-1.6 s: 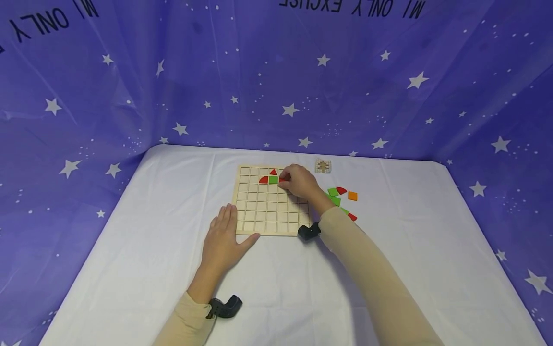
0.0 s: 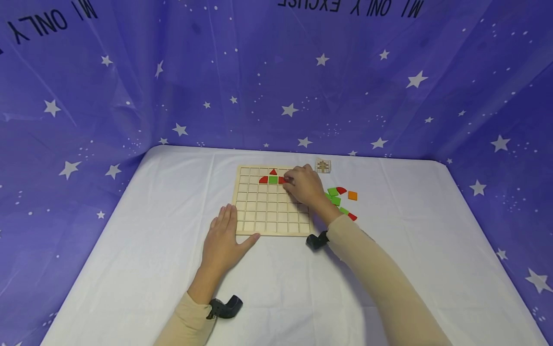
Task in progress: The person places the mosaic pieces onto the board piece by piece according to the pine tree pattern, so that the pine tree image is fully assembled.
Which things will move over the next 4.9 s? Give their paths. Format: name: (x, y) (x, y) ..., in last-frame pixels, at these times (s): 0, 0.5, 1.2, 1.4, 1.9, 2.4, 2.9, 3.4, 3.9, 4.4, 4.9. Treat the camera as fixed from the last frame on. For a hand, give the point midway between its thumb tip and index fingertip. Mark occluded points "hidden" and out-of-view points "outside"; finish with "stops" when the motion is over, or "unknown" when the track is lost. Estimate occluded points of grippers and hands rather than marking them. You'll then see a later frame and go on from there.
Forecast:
red quarter-circle tile: (341, 190) (341, 190) (341, 190) (340, 189) (340, 189) (342, 187) (344, 186) (343, 186) (343, 187) (334, 180) (293, 181)
right hand: (282, 181) (318, 187) (344, 191) (343, 191) (343, 188) (343, 187) (343, 187) (343, 188) (342, 188) (333, 184) (291, 183)

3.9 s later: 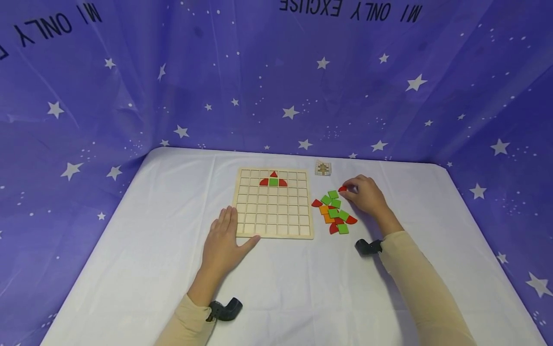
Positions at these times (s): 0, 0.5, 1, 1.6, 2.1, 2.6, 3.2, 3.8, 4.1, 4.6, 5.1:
red quarter-circle tile: (343, 189) (335, 183) (293, 183) (256, 191) stops
right hand: (343, 190) (333, 186) (291, 185) (255, 194) (251, 191) (250, 191) (250, 192) (250, 193) (250, 191) (259, 192) (310, 194)

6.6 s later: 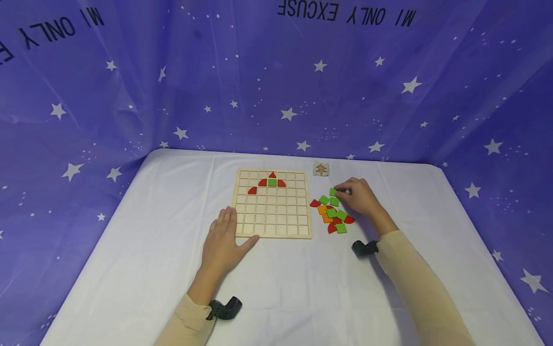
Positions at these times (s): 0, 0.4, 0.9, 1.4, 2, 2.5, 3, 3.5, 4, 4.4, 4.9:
green square tile: (334, 192) (334, 191) (335, 189) (336, 188) (336, 188) (302, 179) (265, 187) stops
right hand: (335, 192) (336, 190) (336, 189) (337, 191) (337, 191) (301, 181) (264, 189) (261, 194) (260, 194) (261, 195) (275, 195)

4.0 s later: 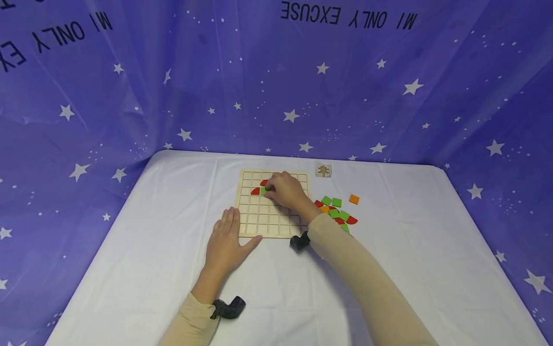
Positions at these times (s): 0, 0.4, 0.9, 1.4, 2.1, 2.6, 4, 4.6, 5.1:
orange square tile: (353, 199) (353, 199) (353, 199) (353, 200) (353, 200) (353, 201) (275, 193) stops
right hand: (263, 194) (264, 195) (278, 195) (337, 197) (354, 202) (353, 203) (274, 195) stops

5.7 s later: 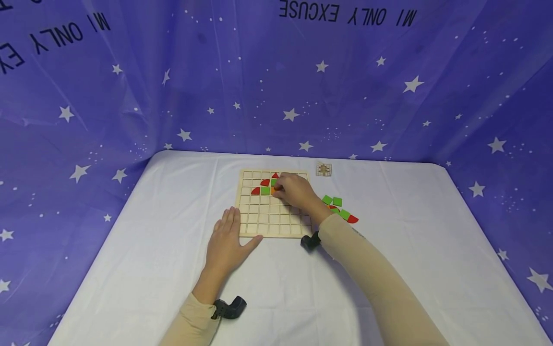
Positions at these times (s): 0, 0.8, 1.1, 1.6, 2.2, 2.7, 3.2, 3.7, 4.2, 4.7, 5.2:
right hand: (272, 195) (262, 181) (260, 184) (260, 184) (261, 185) (261, 182) (262, 183) (261, 184) (261, 184) (284, 180) (336, 194)

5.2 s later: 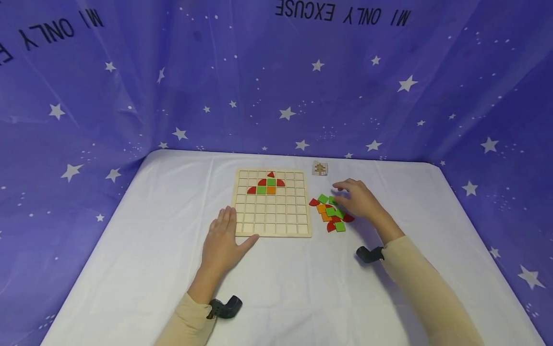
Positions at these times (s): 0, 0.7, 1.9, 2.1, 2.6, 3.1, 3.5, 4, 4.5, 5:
green square tile: (340, 212) (340, 212) (346, 206) (346, 206) (329, 193) (290, 191) (283, 189) stops
right hand: (332, 193) (338, 204) (343, 208) (343, 207) (326, 195) (287, 192) (278, 194) (275, 193) (276, 193) (275, 188)

